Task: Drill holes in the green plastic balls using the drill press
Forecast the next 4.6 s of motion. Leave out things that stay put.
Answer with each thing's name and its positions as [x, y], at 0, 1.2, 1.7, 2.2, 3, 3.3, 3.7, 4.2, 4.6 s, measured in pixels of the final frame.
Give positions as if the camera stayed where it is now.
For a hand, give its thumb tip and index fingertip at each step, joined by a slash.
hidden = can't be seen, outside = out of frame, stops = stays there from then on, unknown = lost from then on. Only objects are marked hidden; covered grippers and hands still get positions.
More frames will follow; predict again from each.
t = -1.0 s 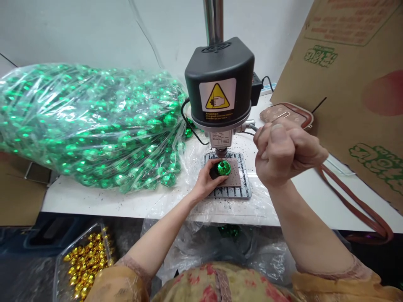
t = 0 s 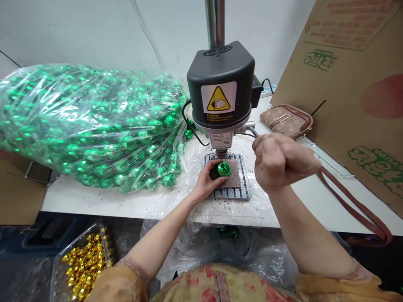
drill press feed lever: [255, 133] [258, 131] hidden hidden [245, 127] [244, 123] [244, 126] [245, 124] [248, 119]
large clear bag of green balls: [98, 126] [98, 126] [98, 126] [98, 126] [92, 126] [85, 130] [96, 129] stops
left hand: [229, 177]/[221, 162] [223, 246]/[217, 248] [222, 250]/[217, 252] [119, 211]/[102, 204] [150, 158]/[129, 154] [151, 168]/[145, 159] [198, 159]/[196, 157] [181, 158]/[181, 155] [186, 160]/[188, 158]
right hand: [263, 137]/[275, 165] [282, 68]/[286, 94] unknown

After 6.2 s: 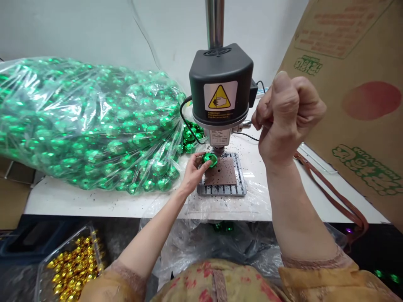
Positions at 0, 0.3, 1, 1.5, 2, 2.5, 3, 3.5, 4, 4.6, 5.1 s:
shiny green plastic ball: [210, 160] [213, 162] [218, 167] [220, 167] [220, 167] [221, 167] [221, 167] [220, 168] [243, 242] hidden hidden
left hand: [211, 160]/[205, 154] [215, 163]/[209, 156] [224, 172]/[217, 159] [224, 174]/[219, 159] [225, 174]/[219, 160] [225, 174]/[218, 161] [225, 175]/[218, 161] [225, 174]/[218, 160] [237, 249]/[249, 249] [184, 143]/[188, 136] [187, 149]/[186, 143]
right hand: [285, 68]/[273, 115] [288, 68]/[275, 115] [277, 78]/[276, 116] [278, 68]/[277, 119] [267, 120]/[279, 151] [265, 131]/[278, 157] [258, 142]/[272, 162] [264, 121]/[276, 153] [276, 72]/[280, 116] [276, 77]/[267, 121] [275, 80]/[278, 125]

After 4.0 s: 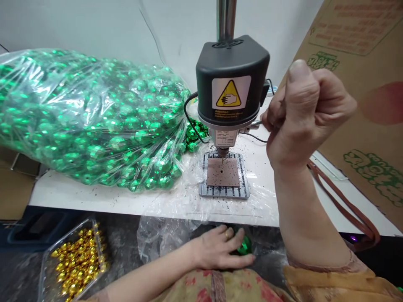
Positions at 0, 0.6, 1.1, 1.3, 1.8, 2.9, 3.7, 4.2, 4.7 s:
shiny green plastic ball: hidden hidden [188, 148] [196, 162] [202, 164] [221, 164] [223, 167] stops
left hand: [237, 252]/[249, 254] [187, 140]/[191, 134] [190, 148]/[189, 141] [192, 155]/[193, 154] [204, 160]/[201, 153] [227, 172]/[219, 158] [229, 174]/[221, 160] stops
right hand: [297, 65]/[297, 117] [297, 72]/[281, 122] [296, 75]/[293, 126] [298, 72]/[290, 127] [301, 71]/[287, 124] [305, 72]/[287, 129] [296, 48]/[297, 113] [287, 113]/[285, 154] [276, 134]/[286, 164]

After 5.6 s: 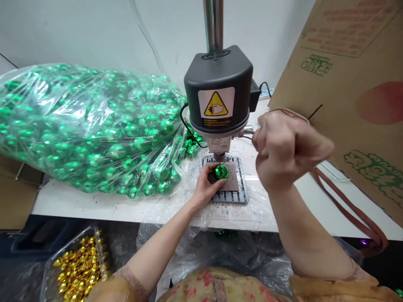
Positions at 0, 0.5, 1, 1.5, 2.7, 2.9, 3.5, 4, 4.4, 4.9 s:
shiny green plastic ball: [221, 172] [226, 225] hidden hidden hidden hidden hidden hidden hidden hidden
left hand: [227, 178]/[219, 166] [227, 238]/[231, 228] unknown
right hand: [266, 120]/[276, 158] [272, 76]/[281, 126] [270, 80]/[277, 131] [272, 85]/[275, 133] [275, 90]/[277, 134] [277, 89]/[279, 136] [273, 86]/[277, 134] [274, 86]/[276, 137] [272, 103]/[277, 145] [267, 133]/[279, 165]

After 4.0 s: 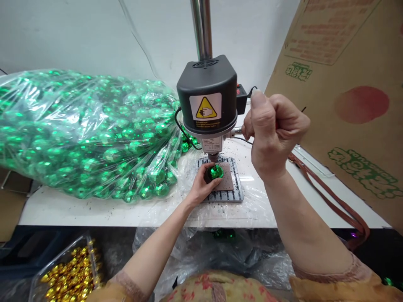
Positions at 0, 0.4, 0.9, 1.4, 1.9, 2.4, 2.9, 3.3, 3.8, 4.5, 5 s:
shiny green plastic ball: [217, 173] [216, 172] [217, 172] [217, 173] [216, 172] [210, 180] [226, 246] hidden hidden hidden hidden
drill press feed lever: [242, 131] [240, 131] [239, 134] [239, 136] [241, 141] [241, 135] [239, 132] [238, 131] [240, 128] [243, 133] [247, 129]
left hand: [222, 177]/[214, 165] [222, 177]/[214, 166] [222, 178]/[215, 166] [222, 178]/[214, 166] [222, 177]/[214, 167] [218, 185]/[209, 176] [224, 257]/[235, 253] [183, 156]/[192, 153] [190, 148]/[190, 139] [207, 171]/[203, 164] [211, 171]/[208, 162]
right hand: [254, 91]/[260, 135] [254, 106]/[263, 143] [252, 132]/[266, 161] [250, 143]/[268, 167] [244, 158]/[262, 177] [250, 81]/[263, 124] [252, 83]/[262, 127] [253, 89]/[259, 131] [253, 88]/[256, 130] [256, 84]/[261, 129] [257, 84]/[260, 130]

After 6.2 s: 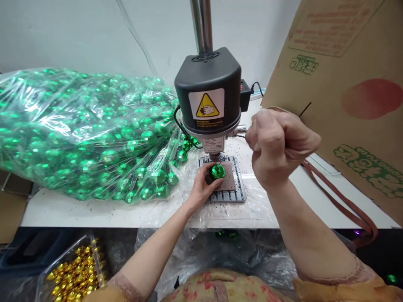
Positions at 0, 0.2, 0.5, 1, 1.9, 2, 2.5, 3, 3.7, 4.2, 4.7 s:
shiny green plastic ball: [218, 172] [218, 173] [218, 172] [219, 172] [229, 225] [237, 250] hidden hidden hidden hidden hidden
shiny green plastic ball: hidden hidden hidden hidden hidden hidden hidden hidden [202, 167] [212, 168] [218, 172]
left hand: [222, 177]/[216, 164] [222, 177]/[216, 164] [223, 178]/[217, 165] [223, 179]/[216, 166] [232, 238]/[237, 225] [237, 265]/[249, 261] [184, 157]/[190, 154] [183, 155]/[185, 151] [204, 167]/[199, 159] [217, 174]/[208, 162] [224, 178]/[215, 165]
right hand: [260, 112]/[267, 152] [261, 125]/[267, 160] [256, 134]/[273, 164] [251, 148]/[271, 171] [262, 89]/[275, 131] [261, 90]/[276, 133] [260, 92]/[269, 135] [262, 98]/[271, 139] [260, 100]/[255, 134] [262, 93]/[274, 140] [270, 106]/[272, 141]

